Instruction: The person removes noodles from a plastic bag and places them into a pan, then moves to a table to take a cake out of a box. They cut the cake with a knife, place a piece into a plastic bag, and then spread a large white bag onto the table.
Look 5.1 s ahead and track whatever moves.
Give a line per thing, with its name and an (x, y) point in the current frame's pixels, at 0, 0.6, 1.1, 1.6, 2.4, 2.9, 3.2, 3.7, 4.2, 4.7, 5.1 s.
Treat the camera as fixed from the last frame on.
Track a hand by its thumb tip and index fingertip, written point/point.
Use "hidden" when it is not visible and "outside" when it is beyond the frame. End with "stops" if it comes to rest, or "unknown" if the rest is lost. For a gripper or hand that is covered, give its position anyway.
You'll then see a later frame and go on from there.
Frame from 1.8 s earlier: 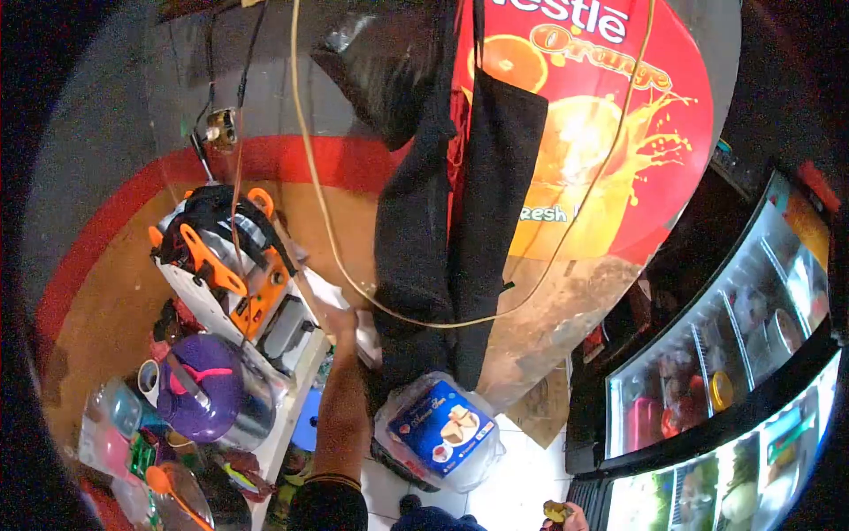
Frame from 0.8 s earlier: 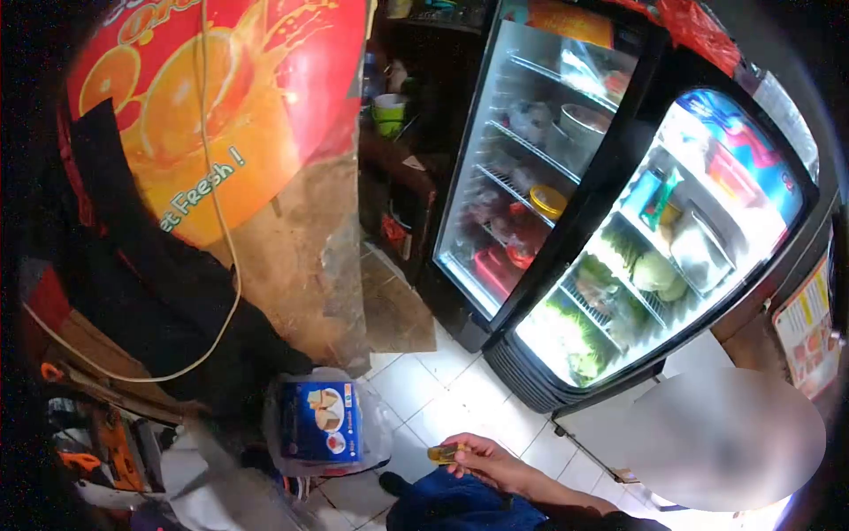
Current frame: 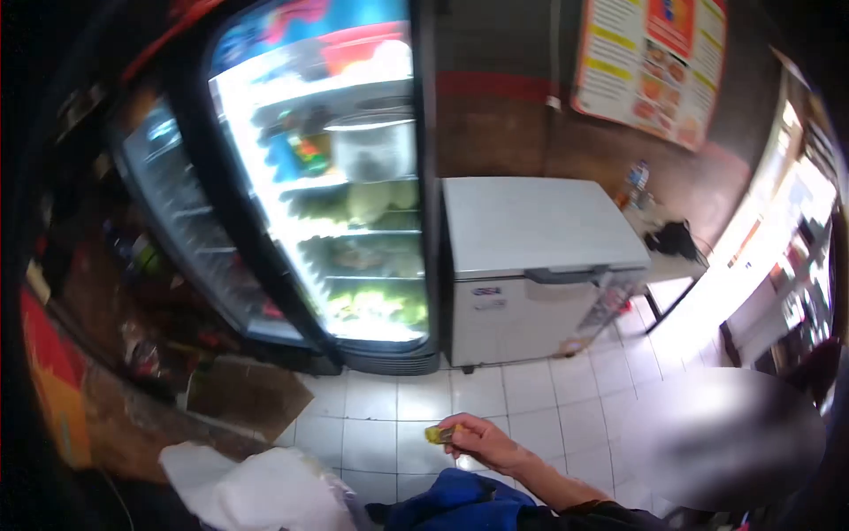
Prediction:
large white bag with clear plastic layer: (259, 491) (576, 241) (557, 197) (559, 193) (545, 192) (515, 202) (527, 189) (529, 188) (524, 191) (521, 202) (522, 198)
piece of yellow cake: (439, 434) (641, 375) (652, 307) (645, 264) (644, 229) (630, 222) stops
left hand: (301, 518)/(282, 495) (559, 248)/(563, 229) (544, 226)/(532, 206) (571, 229)/(558, 213) (509, 189)/(502, 187) (467, 224)/(456, 219) (531, 221)/(517, 218) (565, 240)/(559, 224) (561, 241)/(556, 231) (489, 219)/(483, 221) (499, 211)/(489, 210)
right hand: (452, 434)/(440, 428) (654, 377)/(645, 373) (663, 306)/(656, 308) (656, 264)/(648, 264) (653, 229)/(645, 229) (640, 219)/(631, 222) stops

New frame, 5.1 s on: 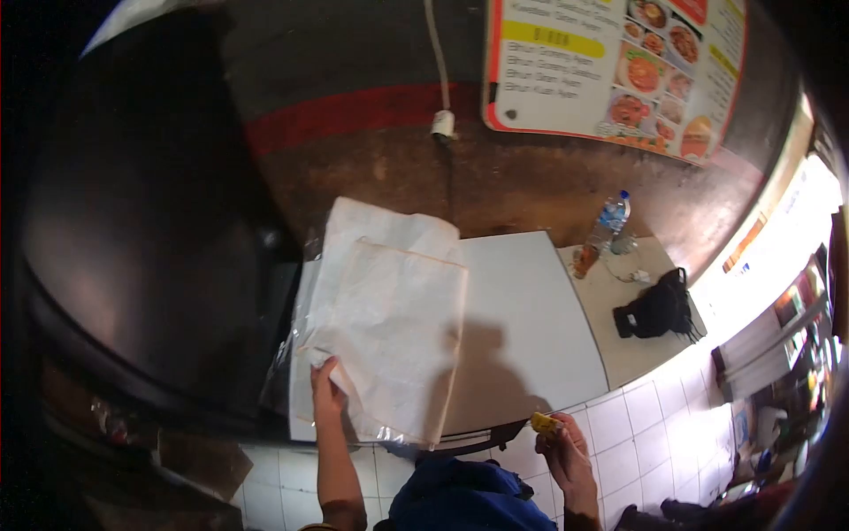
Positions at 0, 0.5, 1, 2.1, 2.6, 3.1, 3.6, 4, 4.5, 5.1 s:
large white bag with clear plastic layer: (385, 319) (401, 321) (446, 321) (444, 339) (448, 334) (456, 335) (459, 330) (470, 327) (476, 322) (471, 334)
piece of yellow cake: (544, 423) (578, 428) (618, 443) (562, 416) (564, 419) (576, 416) (592, 386) (624, 383) (659, 417) (644, 405)
left hand: (336, 361)/(329, 350) (450, 331)/(444, 311) (582, 346)/(587, 326) (270, 365)/(268, 362) (389, 319)/(390, 312) (562, 316)/(562, 313) (611, 299)/(610, 298) (656, 292)/(656, 292) (647, 309)/(645, 306) (324, 322)/(304, 322)
right hand: (568, 426)/(554, 415) (597, 431)/(584, 421) (634, 447)/(626, 434) (582, 421)/(568, 411) (585, 421)/(570, 410) (595, 429)/(585, 410) (608, 400)/(598, 381) (637, 399)/(634, 379) (668, 427)/(663, 415) (656, 418)/(651, 400)

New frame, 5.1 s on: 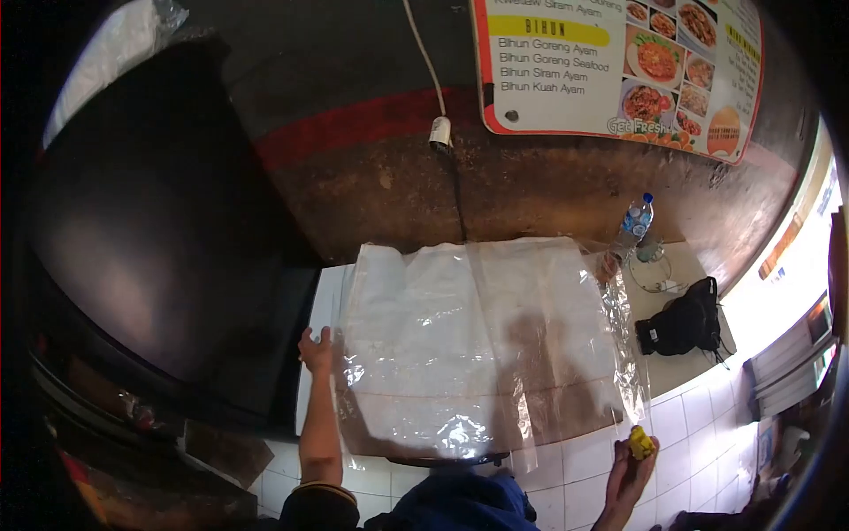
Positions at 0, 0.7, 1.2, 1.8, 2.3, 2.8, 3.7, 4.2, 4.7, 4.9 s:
large white bag with clear plastic layer: (480, 345) (440, 350) (452, 347) (457, 351) (457, 351) (457, 351) (457, 351) (472, 352) (451, 357) (446, 359)
piece of yellow cake: (641, 442) (556, 443) (521, 422) outside hidden hidden (619, 528) (650, 490) stops
left hand: (331, 329)/(313, 328) (294, 336)/(286, 335) (296, 327)/(293, 329) (357, 347)/(357, 334) (490, 453)/(497, 446) (454, 454)/(458, 449) (586, 402)/(589, 373) (572, 435)/(577, 424) (570, 417)/(571, 407) (572, 421)/(577, 409)
right hand: (650, 459)/(650, 437) (569, 459)/(568, 438) (543, 439)/(533, 413) outside/(457, 530) outside outside (647, 528)/(631, 516) (673, 490)/(654, 477) (640, 487)/(642, 477) (627, 489)/(628, 480)

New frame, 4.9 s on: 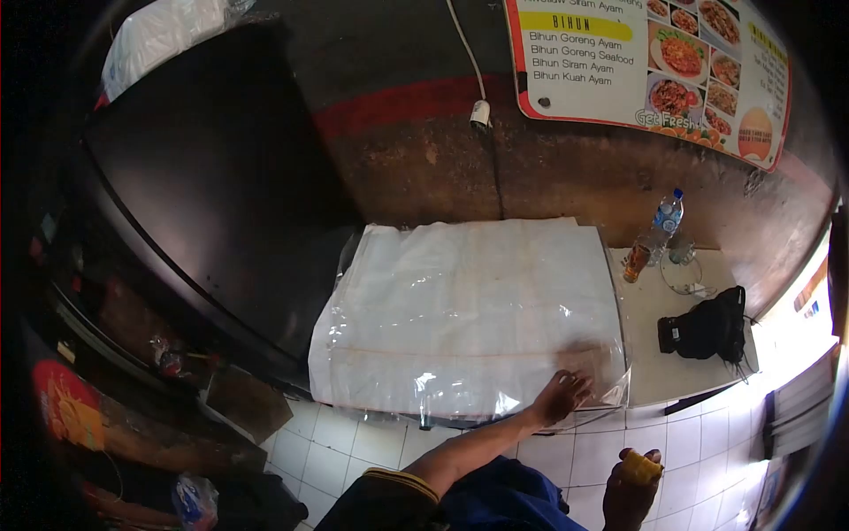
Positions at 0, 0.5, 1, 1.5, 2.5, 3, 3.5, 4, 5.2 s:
large white bag with clear plastic layer: (467, 316) (477, 320) (475, 319) (466, 318) (444, 309) (447, 315) (434, 305) (455, 320) (455, 319)
piece of yellow cake: (642, 467) (643, 464) (624, 450) (558, 425) (527, 418) (512, 404) (511, 406) (505, 406) (489, 411)
left hand: (581, 402)/(588, 390) (589, 437)/(599, 426) (356, 280)/(346, 277) (352, 275)/(342, 273) (353, 339)/(340, 328) (351, 350)/(349, 344) (353, 295)/(355, 289) (366, 321)/(363, 307) (333, 303)/(338, 302)
right hand: (619, 465)/(621, 454) (625, 459)/(623, 446) (605, 444)/(606, 434) (565, 417)/(562, 410) (544, 423)/(541, 406) (527, 409)/(523, 397) (527, 406)/(523, 402) (521, 408)/(519, 397) (507, 413)/(500, 405)

